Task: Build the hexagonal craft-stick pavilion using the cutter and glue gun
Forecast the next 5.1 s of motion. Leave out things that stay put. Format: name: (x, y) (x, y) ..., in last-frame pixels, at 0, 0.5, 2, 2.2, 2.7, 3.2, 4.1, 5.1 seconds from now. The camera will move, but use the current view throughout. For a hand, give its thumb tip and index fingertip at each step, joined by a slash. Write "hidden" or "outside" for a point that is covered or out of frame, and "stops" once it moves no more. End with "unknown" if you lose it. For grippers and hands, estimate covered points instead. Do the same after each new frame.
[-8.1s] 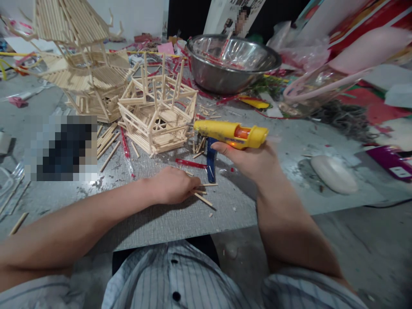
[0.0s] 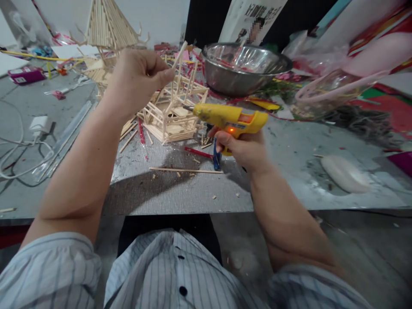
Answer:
yellow hot glue gun: (232, 119) (210, 126) (206, 125) (210, 123) (215, 122) (235, 116) (234, 117) (241, 115)
short wooden stick: (179, 58) (185, 72) (187, 75) (188, 75) (186, 76) (186, 77) (186, 80) (187, 83)
left hand: (172, 76)/(165, 85) (178, 86)/(169, 95) (178, 89)/(173, 98) (178, 89)/(172, 99) (179, 89)/(172, 98) (179, 88)/(170, 99) (180, 90)/(169, 104) (178, 93)/(165, 105)
right hand: (210, 133)/(217, 131) (194, 137)/(196, 133) (189, 136)/(193, 130) (193, 133)/(197, 133) (197, 130)/(201, 127) (219, 122)/(222, 133) (213, 123)/(222, 134) (222, 123)/(229, 129)

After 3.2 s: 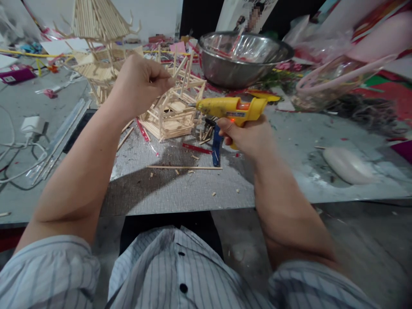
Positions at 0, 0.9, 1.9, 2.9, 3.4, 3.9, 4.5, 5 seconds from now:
yellow hot glue gun: (233, 110) (231, 110) (239, 108) (258, 102) (256, 103) stops
left hand: (173, 81)/(164, 94) (173, 83)/(164, 100) (172, 87)/(158, 100) (179, 101)/(177, 99) (179, 104)/(178, 103) (179, 106)/(179, 104) stops
right hand: (216, 116)/(220, 128) (210, 118)/(220, 129) (219, 118)/(227, 124) (234, 115)/(246, 122) (231, 113)/(239, 122) (228, 116)/(240, 124) (227, 115)/(240, 124) unknown

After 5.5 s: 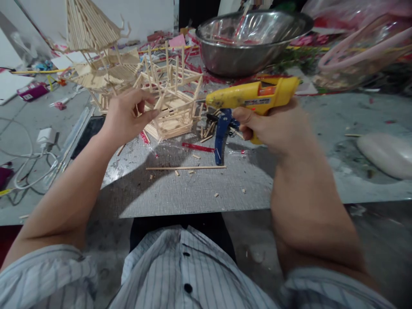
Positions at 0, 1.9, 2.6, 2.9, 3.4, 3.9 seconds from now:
left hand: (159, 111)/(155, 106) (156, 116)/(156, 110) (158, 109)/(156, 104) (186, 108)/(179, 104) stops
right hand: (225, 112)/(242, 118) (226, 107)/(240, 115) (231, 100)/(239, 112) (227, 102)/(241, 114) (230, 102)/(238, 112) (229, 99)/(238, 112)

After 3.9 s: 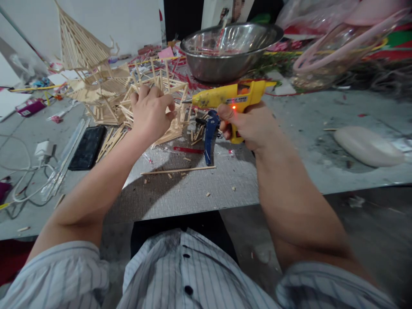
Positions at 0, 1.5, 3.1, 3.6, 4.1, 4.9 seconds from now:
yellow hot glue gun: (230, 98) (248, 85) (246, 113) (267, 108) (276, 102) (276, 102)
right hand: (211, 106)/(219, 117) (228, 92)/(234, 106) (257, 116)/(271, 123) (265, 125)/(281, 120) unknown

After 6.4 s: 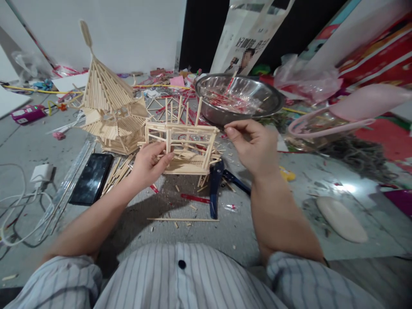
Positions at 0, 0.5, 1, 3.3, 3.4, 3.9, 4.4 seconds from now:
hexagonal craft-stick frame: (181, 144) (178, 146) (175, 144) (177, 144) (179, 147) (182, 150) (185, 152)
left hand: (173, 154)/(171, 160) (157, 148)/(156, 147) (151, 142)/(149, 149) (148, 137)/(147, 147) (150, 139)/(149, 149) (155, 143)/(154, 152) (170, 156)/(166, 164)
right hand: (228, 129)/(223, 130) (219, 133)/(214, 131) (209, 142)/(204, 138) unknown

